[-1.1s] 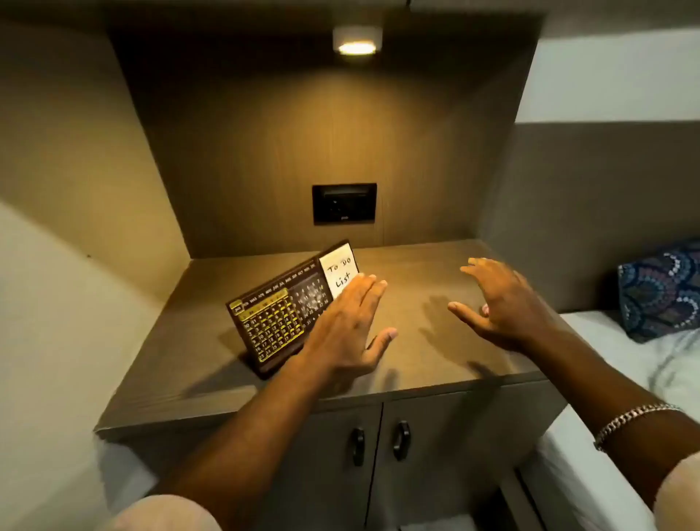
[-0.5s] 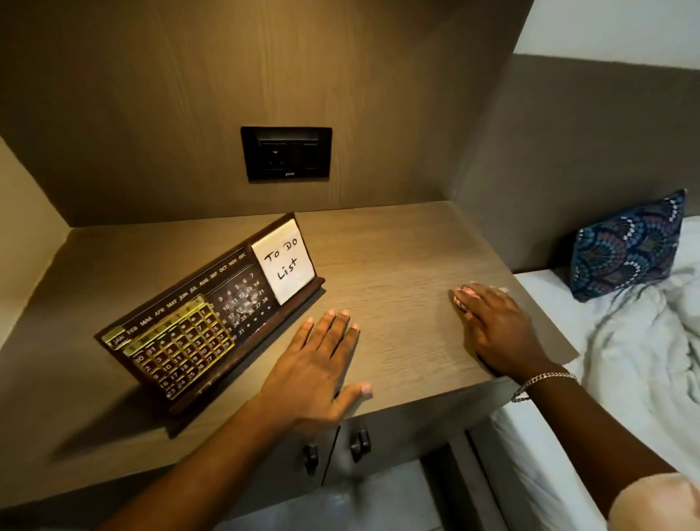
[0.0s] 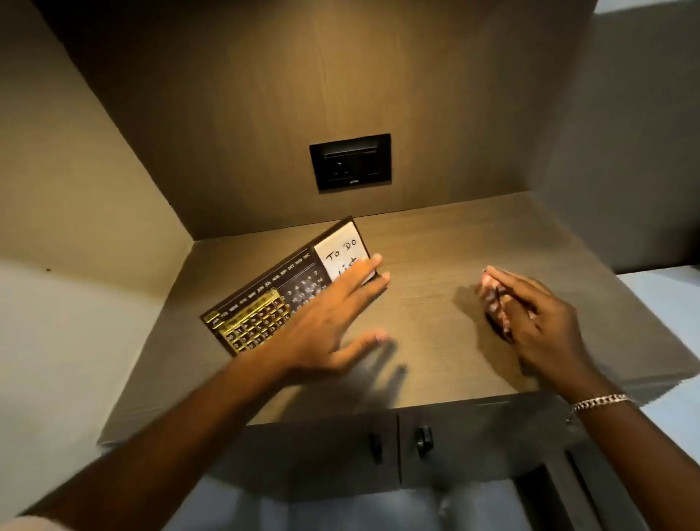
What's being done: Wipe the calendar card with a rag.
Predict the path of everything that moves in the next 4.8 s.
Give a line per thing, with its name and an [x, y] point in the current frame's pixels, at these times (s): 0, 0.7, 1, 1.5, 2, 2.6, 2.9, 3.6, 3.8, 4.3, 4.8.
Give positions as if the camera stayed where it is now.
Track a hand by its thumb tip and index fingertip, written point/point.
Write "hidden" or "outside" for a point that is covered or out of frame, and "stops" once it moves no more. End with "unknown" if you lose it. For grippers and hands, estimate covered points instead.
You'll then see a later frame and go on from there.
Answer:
brown desk calendar with to-do note: [290, 298] [300, 299] [307, 299] [310, 295] [313, 297] [317, 300] [318, 299] [320, 302] stops
red and white checked rag: [494, 304] [321, 286] [320, 295] [330, 286] [333, 284] [331, 295] [328, 284] [326, 297] [313, 296] [313, 290] [314, 307]
left hand: [386, 328]/[388, 268] [292, 296]/[313, 236] [299, 284]/[323, 238] [301, 282]/[324, 236] [304, 290]/[326, 242] [307, 295]/[331, 242] [298, 316]/[332, 240] [299, 322]/[335, 241] [296, 320]/[334, 241] [301, 319]/[337, 241] [302, 320]/[339, 240]
right hand: [507, 298]/[498, 266] [329, 286]/[330, 265] [314, 319]/[325, 289] [329, 301]/[337, 276] [335, 300]/[336, 278] [336, 310]/[335, 294] [334, 297]/[333, 277] [333, 310]/[335, 297] [323, 306]/[320, 288] [317, 303]/[316, 281] [321, 310]/[319, 294]

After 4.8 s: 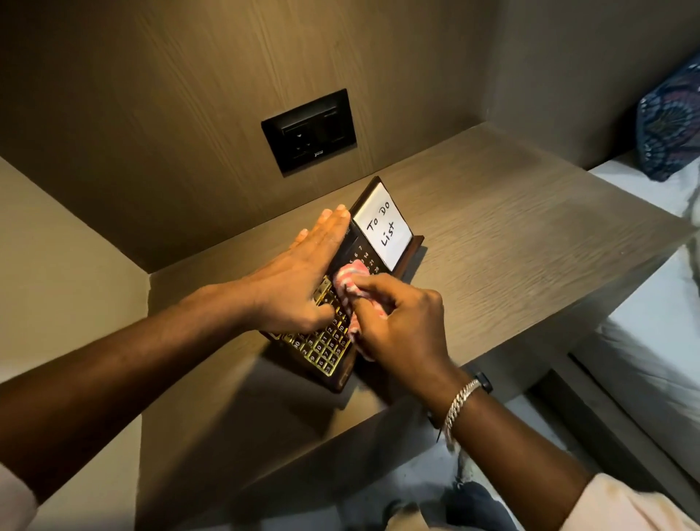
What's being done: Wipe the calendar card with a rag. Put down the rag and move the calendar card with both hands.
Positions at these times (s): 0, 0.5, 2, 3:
brown desk calendar with to-do note: [348, 285] [348, 288] [359, 289] [366, 280]
red and white checked rag: [354, 290] [364, 298] [503, 223] [569, 222]
left hand: [340, 311]/[350, 210] [340, 313]/[351, 212] [362, 299]/[355, 201] [323, 330]/[263, 347]
right hand: [358, 293]/[350, 276] [367, 289]/[372, 284] [495, 211]/[489, 201] [436, 214]/[427, 192]

